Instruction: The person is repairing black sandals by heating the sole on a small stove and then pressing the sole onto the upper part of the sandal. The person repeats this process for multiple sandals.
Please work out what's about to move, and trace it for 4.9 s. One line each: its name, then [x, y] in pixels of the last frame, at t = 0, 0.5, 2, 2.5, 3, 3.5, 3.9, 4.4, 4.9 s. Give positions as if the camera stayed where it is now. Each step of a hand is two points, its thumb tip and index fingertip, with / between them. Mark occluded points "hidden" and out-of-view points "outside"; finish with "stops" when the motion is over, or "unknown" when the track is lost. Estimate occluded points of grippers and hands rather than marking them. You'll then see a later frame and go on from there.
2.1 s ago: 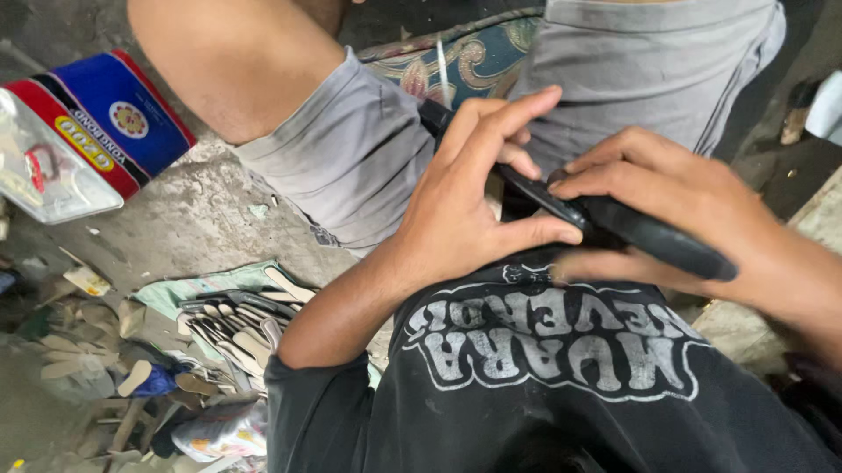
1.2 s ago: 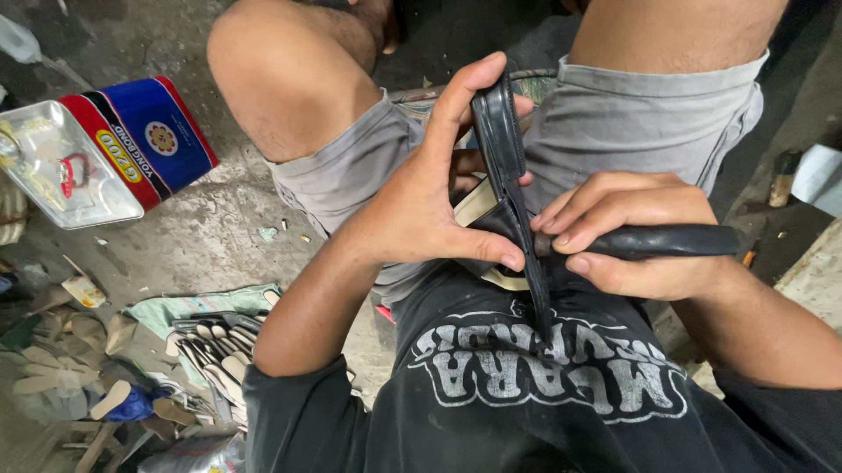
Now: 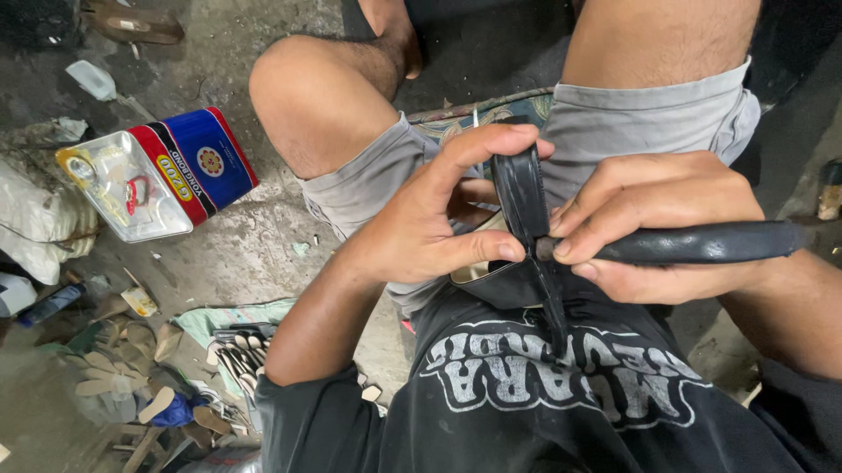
black sandal with gold toe ornament: [533, 243] [527, 234] [584, 78] [536, 62] [499, 174] [665, 5] outside outside outside
black-handled hammer: [671, 244] [682, 236] [631, 235] stops
left hand: [517, 255]/[513, 146] [506, 239]/[487, 121] [534, 104]/[516, 75] [356, 61]/outside [383, 12]/outside [258, 21]/outside [276, 68]/[295, 41] [263, 88]/[291, 57] [301, 68]/[326, 42]
right hand: [582, 271]/[572, 256] [601, 258]/[583, 232] [755, 10]/[695, 59] [711, 88]/[645, 108] [645, 180]/[628, 137] outside/[821, 18] outside outside outside

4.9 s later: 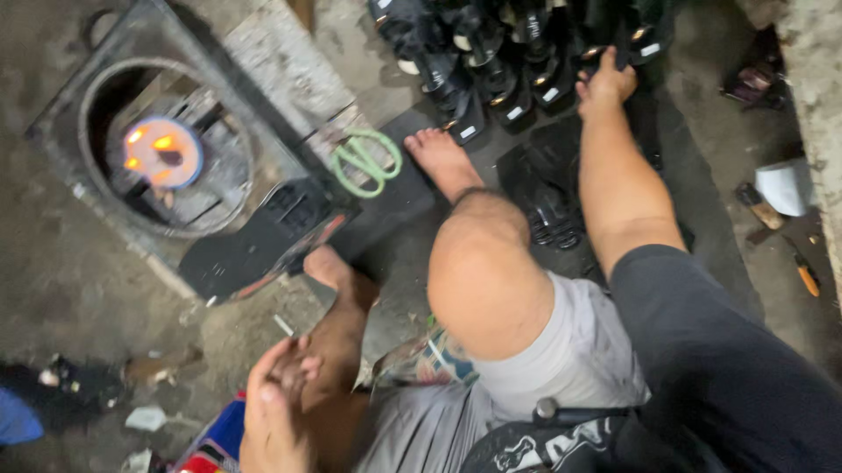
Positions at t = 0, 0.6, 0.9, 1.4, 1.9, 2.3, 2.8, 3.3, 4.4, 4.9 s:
black sandal with gold toe ornament: [599, 29] hidden hidden hidden hidden hidden hidden hidden hidden [630, 36]
black rubber sole: [253, 242] [246, 220] [245, 206] [254, 212] [179, 217] [87, 178] [112, 155] [162, 241] [226, 258] [487, 348]
left hand: [263, 383]/[281, 337] [277, 239]/[188, 182] [264, 225]/[203, 168] [258, 220]/[218, 206] [186, 205]/[144, 205] [301, 240]/[233, 194] [240, 215]/[223, 192] [236, 242]/[179, 245] [228, 278]/[219, 262] [430, 361]/[413, 346]
right hand: outside/[634, 3] [292, 168]/[276, 126] [296, 197]/[236, 150] [313, 191]/[267, 155] [245, 194]/[231, 151] [172, 157]/[142, 94] [188, 135]/[160, 66] [237, 198]/[163, 151] unknown

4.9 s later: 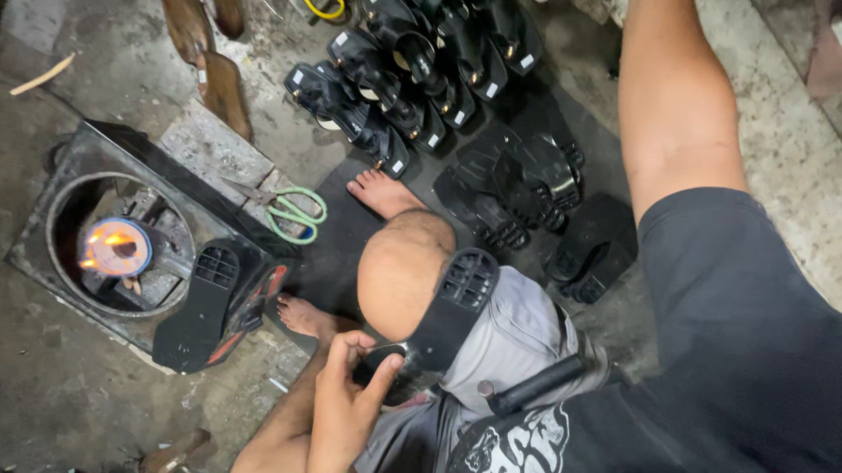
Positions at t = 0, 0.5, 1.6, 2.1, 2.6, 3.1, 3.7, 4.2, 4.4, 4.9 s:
black rubber sole: [438, 326] [438, 303] [358, 320] [360, 312] [370, 308] [370, 318] [414, 244] [441, 297] [440, 358] [376, 413]
black sandal upper with tan underside: hidden [533, 33] hidden hidden hidden [261, 315] [368, 389] [366, 391] [338, 409] [310, 409]
left hand: [397, 357]/[380, 348] [382, 291]/[366, 247] [323, 271]/[292, 244] [333, 269]/[302, 239] [248, 267]/[200, 260] [202, 317]/[177, 291] [333, 373]/[315, 340] [325, 384]/[311, 350] [299, 425]/[297, 359] [314, 438]/[300, 385]
right hand: [511, 110]/[526, 102] [580, 38]/[596, 38] unknown

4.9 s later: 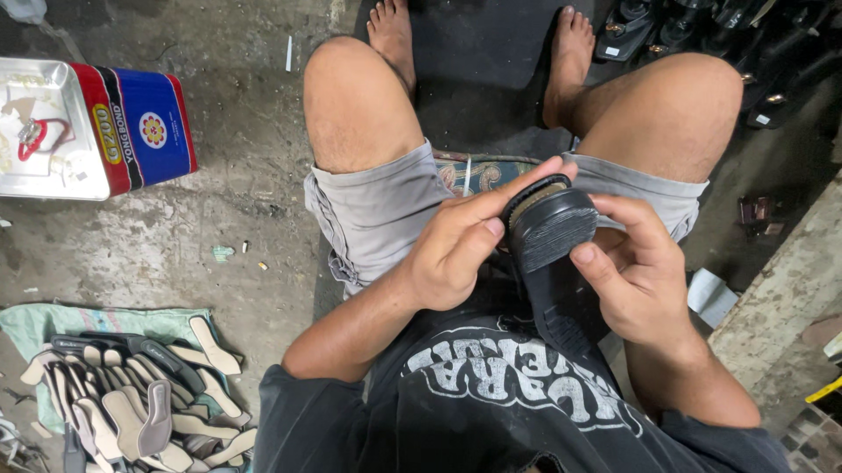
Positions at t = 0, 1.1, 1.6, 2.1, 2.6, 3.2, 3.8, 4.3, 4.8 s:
black rubber sole: [559, 269] [556, 276] [545, 274] [593, 191] [594, 236] [598, 222] [627, 193] [585, 233] [593, 243]
black sandal upper with tan underside: [529, 200] [528, 216] [517, 215] [598, 142] [585, 175] [588, 157] [615, 144] [569, 219] [567, 220]
left hand: [497, 224]/[545, 168] [556, 257]/[557, 182] [546, 248]/[553, 185] [462, 190]/[445, 133] [587, 276]/[565, 212] [590, 266]/[585, 213] [599, 242]/[598, 209] [569, 254]/[577, 199] [557, 258]/[563, 222]
right hand: [580, 251]/[589, 205] [568, 269]/[573, 218] [555, 271]/[559, 211] [675, 215]/[690, 202] [658, 170]/[679, 162] [653, 158]/[678, 138] [666, 161]/[697, 138] [629, 223]/[639, 214] [633, 232]/[654, 210]

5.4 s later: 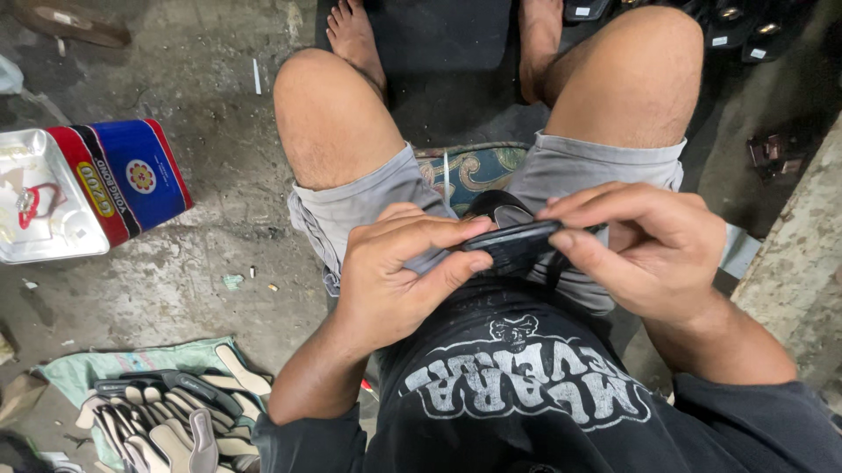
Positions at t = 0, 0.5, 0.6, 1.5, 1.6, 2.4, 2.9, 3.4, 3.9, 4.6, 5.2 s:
black rubber sole: [516, 247] [513, 183] [502, 163] [490, 154] [490, 157] [547, 160] [540, 157] [655, 263] [642, 246] [536, 208] [555, 226]
black sandal upper with tan underside: [503, 218] [512, 226] [503, 204] [424, 180] [424, 185] [538, 169] [523, 167] [584, 306] [588, 313] [542, 229] [556, 250]
left hand: [487, 270]/[485, 228] [363, 188]/[359, 177] [366, 175]/[360, 162] [568, 194]/[563, 171] [570, 190]/[566, 171] [569, 182]/[548, 165] [559, 189]/[541, 160] [606, 312]/[601, 254] [571, 322]/[573, 272] [531, 235]/[510, 179] [524, 251]/[529, 210]
right hand: [565, 227]/[587, 206] [620, 261]/[624, 146] [595, 223]/[619, 147] [578, 192]/[605, 149] [573, 186]/[594, 150] [595, 191]/[598, 159] [605, 197]/[599, 160] [684, 380]/[709, 321] [603, 335]/[616, 279] [555, 220]/[568, 184] [548, 261]/[573, 229]

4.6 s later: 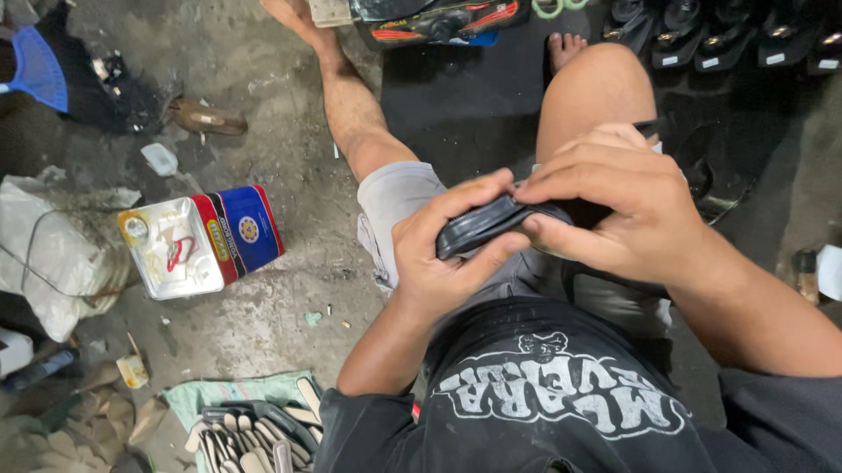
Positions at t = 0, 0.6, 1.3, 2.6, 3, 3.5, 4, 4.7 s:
black rubber sole: [513, 217] [530, 230] [529, 231] [538, 171] [545, 155] hidden hidden hidden
black sandal upper with tan underside: [520, 234] [532, 250] [530, 250] [534, 208] [532, 198] [508, 161] [505, 172] [500, 176]
left hand: [515, 240]/[488, 194] [503, 252]/[504, 218] [492, 257]/[507, 218] [525, 186]/[529, 155] [507, 190]/[505, 160] [479, 174]/[480, 149] [486, 169]/[496, 161] [437, 144]/[453, 135]
right hand: [532, 226]/[533, 194] [530, 261]/[547, 232] [526, 255]/[550, 232] [552, 178]/[561, 159] [578, 156]/[592, 125] [562, 208]/[557, 187] [554, 202]/[551, 182] [550, 195]/[551, 171]

